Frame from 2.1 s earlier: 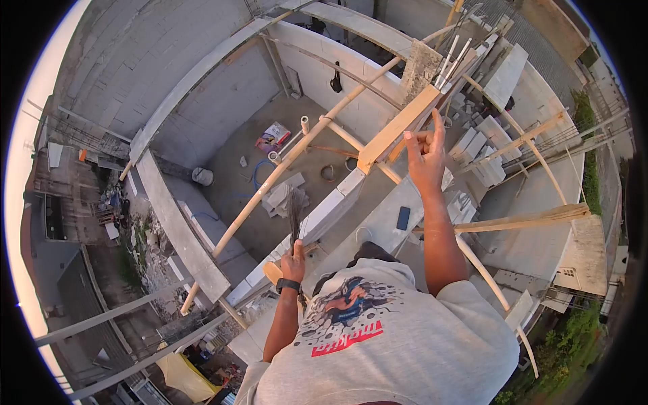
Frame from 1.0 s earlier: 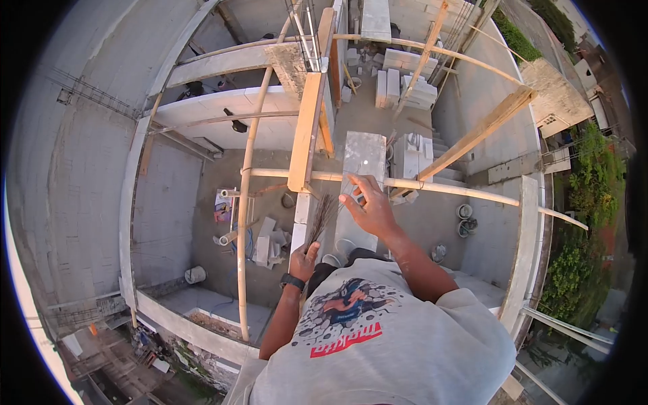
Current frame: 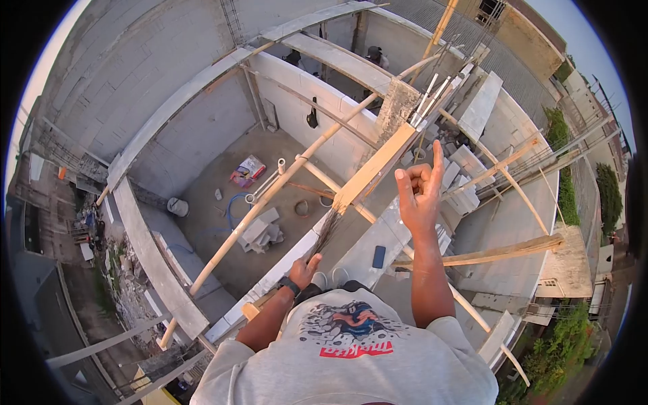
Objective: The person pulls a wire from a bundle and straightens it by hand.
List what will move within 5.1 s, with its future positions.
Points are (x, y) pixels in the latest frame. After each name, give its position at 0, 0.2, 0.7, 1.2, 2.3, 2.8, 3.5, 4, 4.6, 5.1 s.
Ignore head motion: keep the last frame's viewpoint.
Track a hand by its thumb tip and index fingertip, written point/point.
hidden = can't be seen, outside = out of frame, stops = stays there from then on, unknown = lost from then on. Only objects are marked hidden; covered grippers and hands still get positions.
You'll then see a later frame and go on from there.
bundle of thin dark tie wires: (321, 239) (314, 240) (292, 258) (311, 257) (325, 248) (325, 250) (329, 257) (321, 261) (285, 296) (253, 334)
left hand: (319, 255)/(313, 268) (314, 255)/(311, 264) (298, 273)/(296, 281) (319, 267)/(313, 271) (333, 262)/(322, 267) (332, 264)/(324, 265) (334, 265)/(327, 271) (328, 270)/(319, 277) (292, 306)/(292, 309) (262, 337)/(269, 339)
right hand: (403, 171)/(435, 144) (366, 162)/(386, 130) (296, 199)/(302, 165) (355, 228)/(361, 203) (411, 183)/(427, 166) (454, 147)/(477, 135) (454, 133)/(476, 122) (362, 179)/(372, 143) (243, 266)/(233, 238) (239, 345)/(232, 338)

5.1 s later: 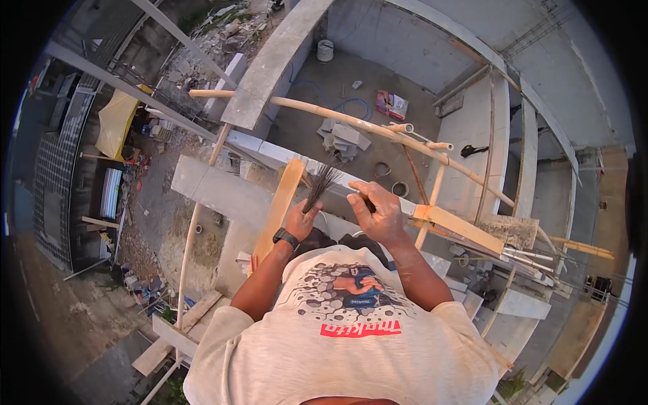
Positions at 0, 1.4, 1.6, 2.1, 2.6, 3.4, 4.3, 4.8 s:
bundle of thin dark tie wires: (316, 192) (319, 189) (347, 191) (437, 219) (448, 238) (416, 296) (334, 335) (309, 342)
single thin tie wire: hidden (388, 227) (414, 223) hidden hidden hidden (301, 344) (255, 342)
left hand: (321, 205)/(315, 211) (332, 200)/(329, 211) (357, 199)/(349, 209) (436, 231)/(421, 226) (443, 248)/(428, 242) (410, 300)/(403, 284) (328, 333)/(337, 317) (302, 339)/(317, 325)
right hand: (352, 198)/(353, 186) (390, 231)/(388, 226) (411, 235)/(410, 230) (494, 324)/(493, 331) (428, 357)/(423, 364) (412, 322)/(409, 324) (301, 351)/(303, 347) (240, 342)/(244, 337)

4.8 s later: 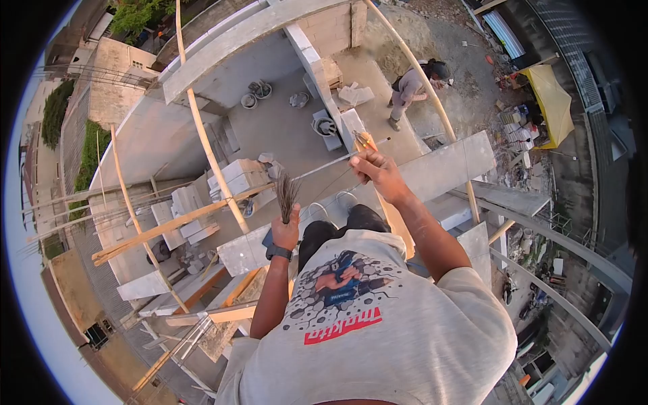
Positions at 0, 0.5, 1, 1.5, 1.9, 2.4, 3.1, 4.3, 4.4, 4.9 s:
bundle of thin dark tie wires: (286, 202) (278, 207) (291, 218) (330, 212) (373, 196) (369, 194) (407, 200) (443, 173) stops
single thin tie wire: (339, 177) (324, 187) (320, 224) (414, 257) (518, 272) (549, 255) (526, 241) (434, 250) (428, 249) (419, 235)
left hand: (296, 205)/(297, 222) (290, 207)/(290, 220) (296, 220)/(295, 221) (325, 214)/(323, 213) (365, 202)/(358, 201) (354, 199)/(350, 197) (387, 199)/(374, 199) (425, 182)/(424, 179) (421, 178)/(424, 175) (417, 202)/(421, 197)
right hand: (353, 161)/(354, 168) (349, 163)/(353, 145) (327, 236)/(330, 233) (429, 265)/(427, 263) (532, 281)/(533, 282) (570, 269)/(571, 269) (534, 235)/(528, 232) (437, 256)/(435, 252) (432, 253)/(430, 249) (424, 237)/(425, 234)

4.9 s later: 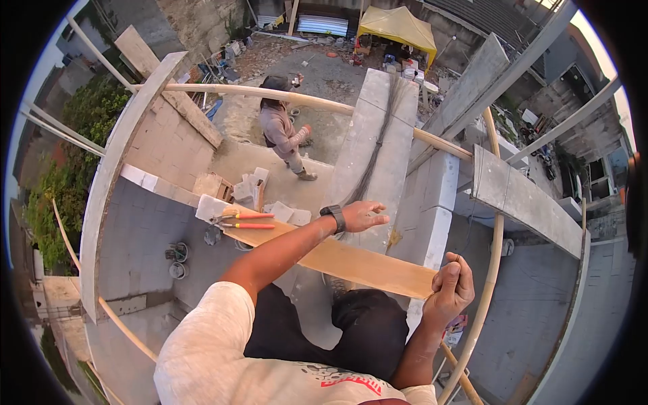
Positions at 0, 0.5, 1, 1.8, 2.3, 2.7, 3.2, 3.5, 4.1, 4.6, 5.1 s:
single thin tie wire: (441, 269) (279, 301) (243, 318) (229, 328) (235, 327) (236, 324) (237, 329) (235, 334) (236, 345) (233, 339) (238, 338)
left hand: (385, 221)/(383, 207) (231, 289)/(251, 273) (201, 314)/(213, 303) (219, 341)/(210, 332) (234, 335)/(234, 329) (238, 332)/(237, 329) (239, 335)/(238, 334) (237, 341)/(239, 338) (236, 356)/(244, 348) (232, 345)/(234, 339) (239, 345)/(243, 343)
right hand: (455, 263)/(450, 255) (304, 304)/(301, 298) (289, 320)/(278, 315) (244, 315)/(242, 315) (239, 321)/(237, 319) (243, 318)/(243, 317) (237, 325)/(239, 323) (236, 328)/(235, 325) (233, 338)/(228, 334) (228, 334)/(227, 331) (241, 334)/(240, 333)

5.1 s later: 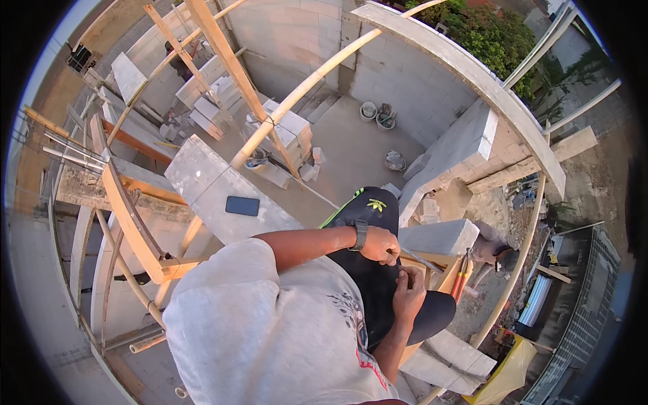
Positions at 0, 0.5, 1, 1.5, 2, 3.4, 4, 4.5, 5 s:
single thin tie wire: (399, 265) (399, 262) (397, 259) (398, 260) (392, 266) (384, 269) (386, 266) (380, 267) (384, 263)
left hand: (393, 264)/(388, 262) (392, 261)/(386, 261) (389, 256)/(385, 255) (389, 256)/(388, 252) (388, 263)/(387, 260) (381, 265)/(378, 264) (382, 262)/(381, 260) stops
right hand: (405, 272)/(404, 270) (407, 271)/(405, 267) (405, 266)/(405, 266) (405, 263)/(403, 262) (399, 269)/(394, 268) (390, 271)/(384, 280) (387, 271)/(391, 274) (386, 269)/(383, 279) (384, 271)/(390, 272)

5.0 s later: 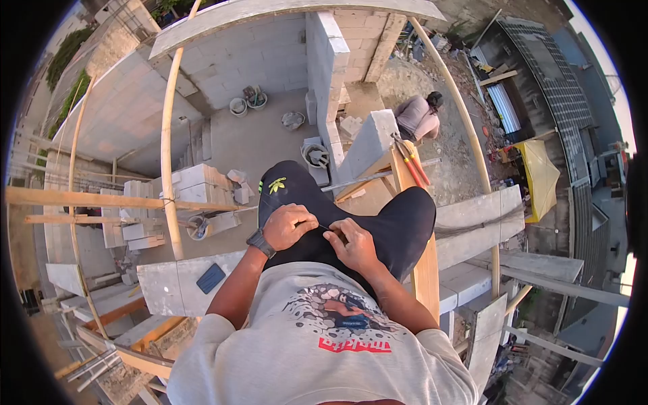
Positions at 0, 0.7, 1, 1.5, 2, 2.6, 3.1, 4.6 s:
single thin tie wire: (323, 227) (328, 232) (331, 230) (334, 233) (331, 237) (328, 232) (313, 238) (333, 220)
left hand: (315, 226)/(314, 226) (321, 231)/(321, 229) (322, 226)/(321, 225) (326, 229)/(326, 227) (326, 234)/(324, 233) (325, 229)/(320, 223) (307, 220)/(287, 215) (322, 185)/(313, 177)
right hand: (329, 234)/(335, 229) (331, 235)/(332, 245) (335, 239)/(344, 238) (340, 233)/(339, 246) (335, 241)/(341, 241) (337, 244)/(335, 240) (326, 254)/(327, 250) (344, 236)/(349, 233)

